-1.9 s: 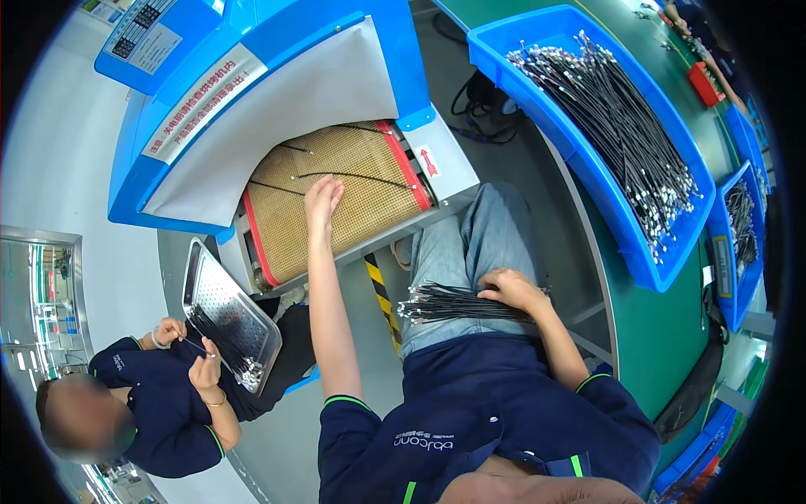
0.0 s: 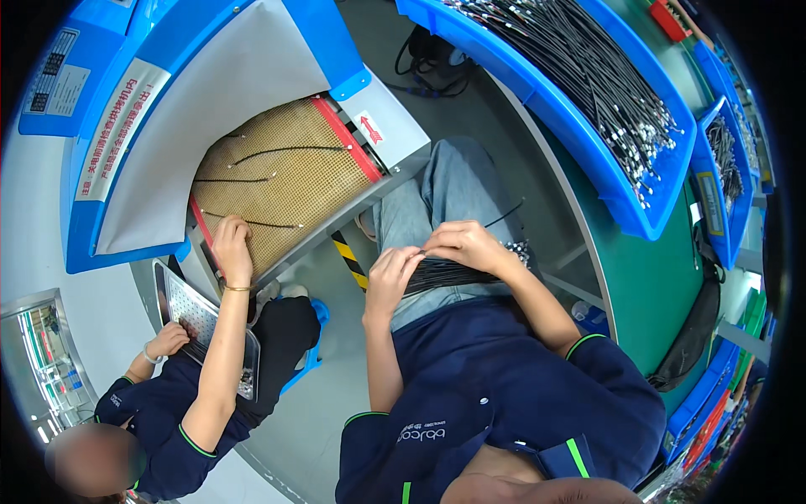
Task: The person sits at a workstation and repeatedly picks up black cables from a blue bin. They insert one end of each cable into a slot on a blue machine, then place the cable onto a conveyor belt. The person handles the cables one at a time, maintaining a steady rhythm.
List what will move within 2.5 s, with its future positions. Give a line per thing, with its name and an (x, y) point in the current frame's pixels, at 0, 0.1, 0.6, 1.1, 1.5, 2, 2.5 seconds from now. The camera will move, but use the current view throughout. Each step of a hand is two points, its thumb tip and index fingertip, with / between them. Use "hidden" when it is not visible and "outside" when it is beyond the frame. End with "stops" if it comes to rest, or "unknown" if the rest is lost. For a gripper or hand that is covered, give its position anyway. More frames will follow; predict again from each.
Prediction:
black cable with metal ends: (470, 236) (471, 236) (476, 234) (426, 226) (394, 244) (387, 248) (378, 244)
left hand: (421, 257)/(413, 252) (419, 256)/(415, 251) (416, 255)/(415, 251) (376, 245)/(367, 237) (397, 244)/(396, 236) (381, 250)/(381, 243) (352, 258)/(352, 251)
right hand: (432, 255)/(428, 248) (431, 254)/(428, 247) (435, 250)/(435, 244) (457, 228)/(455, 219) (435, 242)/(435, 234) (439, 240)/(440, 232) (453, 227)/(453, 221)

